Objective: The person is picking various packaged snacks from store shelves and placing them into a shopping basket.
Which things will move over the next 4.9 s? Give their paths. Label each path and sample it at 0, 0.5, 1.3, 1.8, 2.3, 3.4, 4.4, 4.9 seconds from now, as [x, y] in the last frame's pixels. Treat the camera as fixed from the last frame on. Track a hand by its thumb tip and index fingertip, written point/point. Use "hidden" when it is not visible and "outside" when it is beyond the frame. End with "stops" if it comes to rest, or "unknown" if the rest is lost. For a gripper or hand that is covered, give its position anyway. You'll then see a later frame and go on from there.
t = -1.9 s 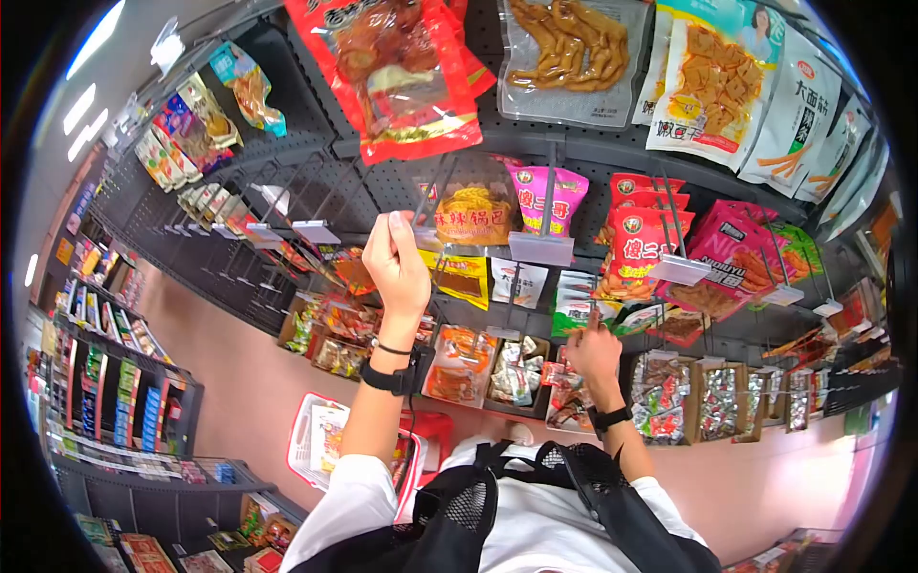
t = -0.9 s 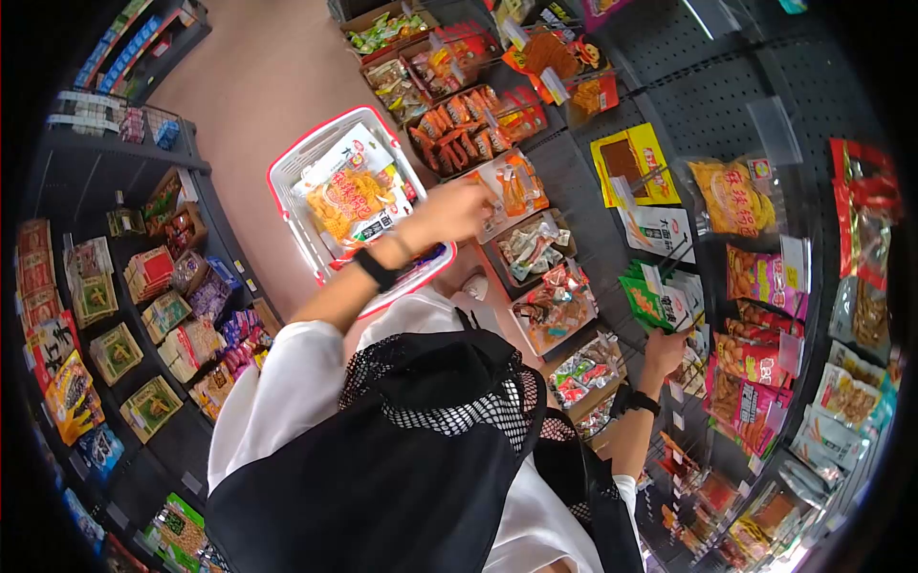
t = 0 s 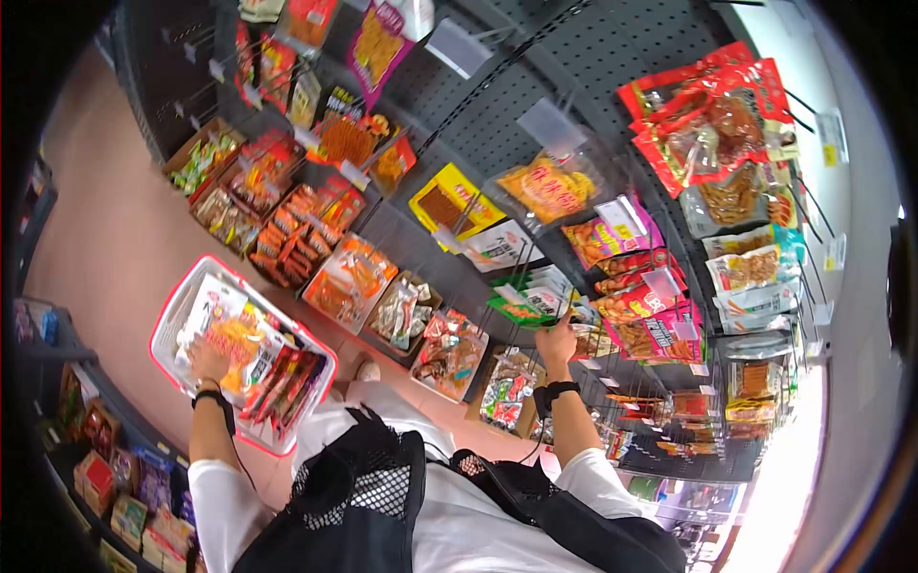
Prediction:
clear bag of yellow rice crisps: [237, 347] [265, 353] [363, 254] [563, 236] [568, 241] [578, 242] [555, 187] [555, 187]
left hand: [222, 341]/[193, 321] [249, 369]/[228, 351] [329, 306]/[309, 302] [560, 261]/[556, 245] [572, 267]/[569, 243] [587, 253]/[584, 226] [508, 260]/[511, 235] [506, 239]/[515, 224]
right hand: [547, 323]/[576, 306] [549, 320]/[578, 302] [570, 314]/[597, 296] stops

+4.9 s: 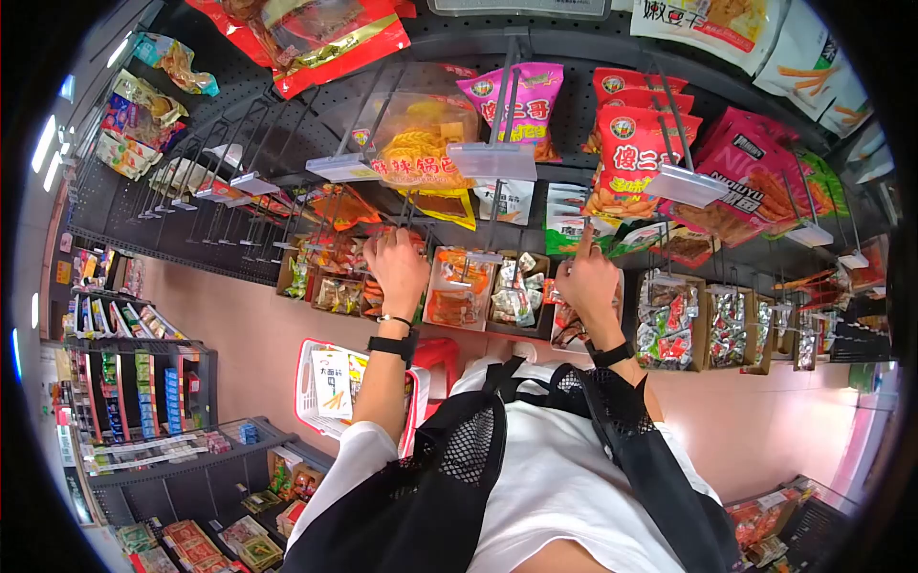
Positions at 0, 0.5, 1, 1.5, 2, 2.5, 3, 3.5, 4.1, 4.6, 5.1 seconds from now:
white spicy gluten strip packet: [333, 384] [333, 384] [333, 384] [333, 384] [333, 384] [333, 384] [333, 372] [346, 379] [321, 386] [400, 319] [475, 303]
left hand: [414, 243]/[408, 228] [401, 262]/[399, 249] [400, 305]/[397, 280] [366, 422]/[362, 419] [380, 417]/[375, 413] [377, 418]/[376, 409] [336, 398]/[321, 390] [343, 391]/[327, 384] [332, 394]/[330, 398] [380, 333]/[380, 326] [450, 312]/[455, 303]
right hand: [574, 258]/[596, 218] [565, 268]/[586, 230] [564, 289]/[582, 250] [560, 292]/[580, 256] [552, 278]/[571, 247] [559, 276]/[580, 246] [567, 277]/[589, 244] [555, 269]/[576, 233] [558, 259]/[579, 222] [564, 259]/[587, 218] [521, 299]/[505, 285]

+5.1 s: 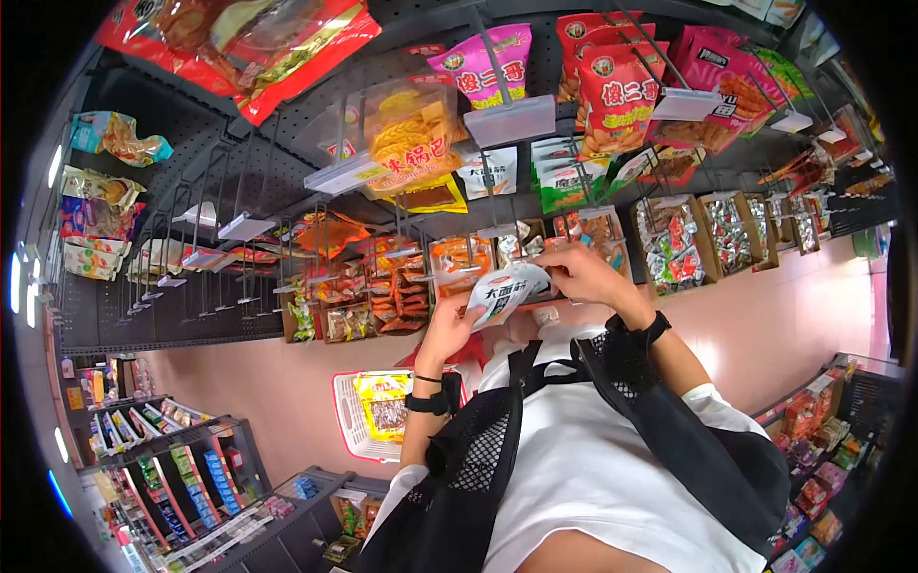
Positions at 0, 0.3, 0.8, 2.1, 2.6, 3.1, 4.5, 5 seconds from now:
white spicy gluten strip packet: [505, 292] [508, 280] hidden [501, 199] [496, 206] [487, 193] [494, 203] [494, 203]
left hand: [483, 309]/[484, 299] [492, 296]/[491, 284] [499, 276]/[488, 237] [502, 268]/[492, 235] [496, 281]/[489, 240] [483, 303]/[483, 261] [419, 416]/[416, 412] [392, 433]/[395, 432]
right hand: [551, 275]/[531, 266] [552, 260]/[543, 255] [549, 220]/[545, 221] [533, 179]/[527, 173] [521, 210]/[508, 206] [520, 226]/[496, 211] [557, 238]/[562, 238] [545, 237]/[549, 239]

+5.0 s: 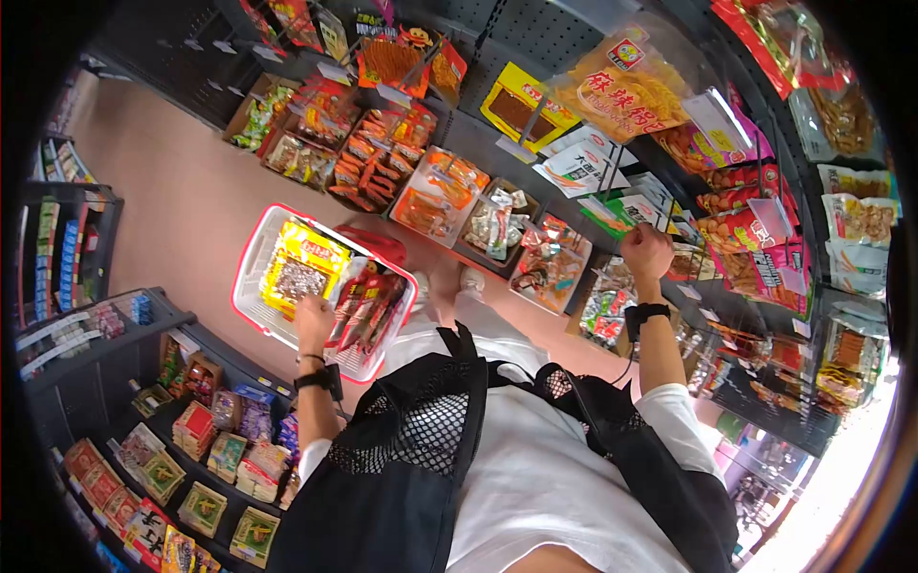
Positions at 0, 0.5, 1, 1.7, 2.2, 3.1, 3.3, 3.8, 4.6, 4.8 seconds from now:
white spicy gluten strip packet: [344, 275] [524, 229] [632, 266] [655, 234] [642, 202] [643, 223] [639, 235] [634, 226] [638, 223] [643, 200]
left hand: [317, 299]/[318, 300] [478, 246]/[476, 241] [599, 270]/[598, 265] [620, 232]/[642, 198] [625, 233]/[652, 199] unknown
right hand: [636, 227]/[637, 230] [639, 232]/[631, 240] [637, 256]/[633, 271] [661, 226]/[658, 223] [642, 205]/[638, 205] [643, 211]/[637, 200] [641, 216]/[630, 203] [643, 220]/[629, 206] [639, 211]/[634, 203] [639, 208]/[636, 202]

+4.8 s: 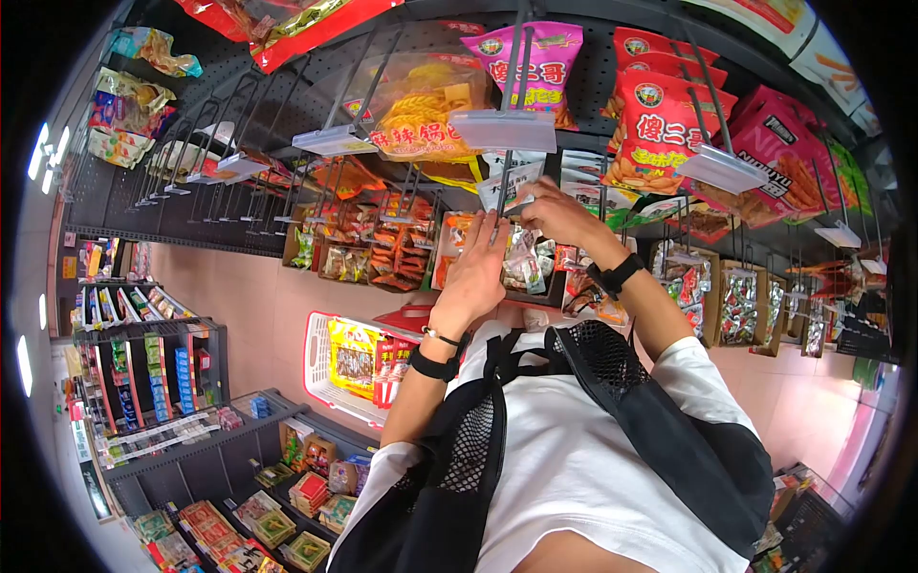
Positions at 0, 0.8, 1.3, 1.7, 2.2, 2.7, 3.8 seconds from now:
white spicy gluten strip packet: [521, 212] [517, 219] [506, 232] [508, 190] stops
right hand: [534, 218]/[527, 214] [528, 207]/[517, 202] [530, 206]/[521, 206] [537, 195]/[518, 180] [534, 220]/[528, 216] [535, 237]/[533, 225] [533, 235]/[531, 227]

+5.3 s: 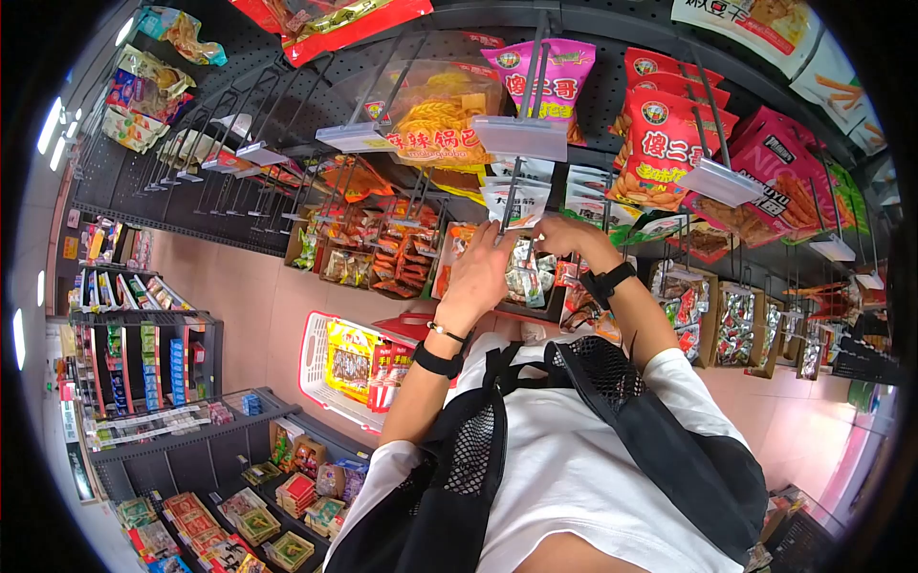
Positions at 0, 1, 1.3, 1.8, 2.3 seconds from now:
left hand: [494, 264]/[511, 225] [489, 251]/[506, 235] [481, 248]/[499, 233] [473, 261]/[487, 238] [389, 393]/[386, 389]
right hand: [540, 244]/[538, 237] [538, 241]/[541, 243] [529, 211]/[520, 205] [506, 253]/[493, 234] [484, 266]/[483, 250]

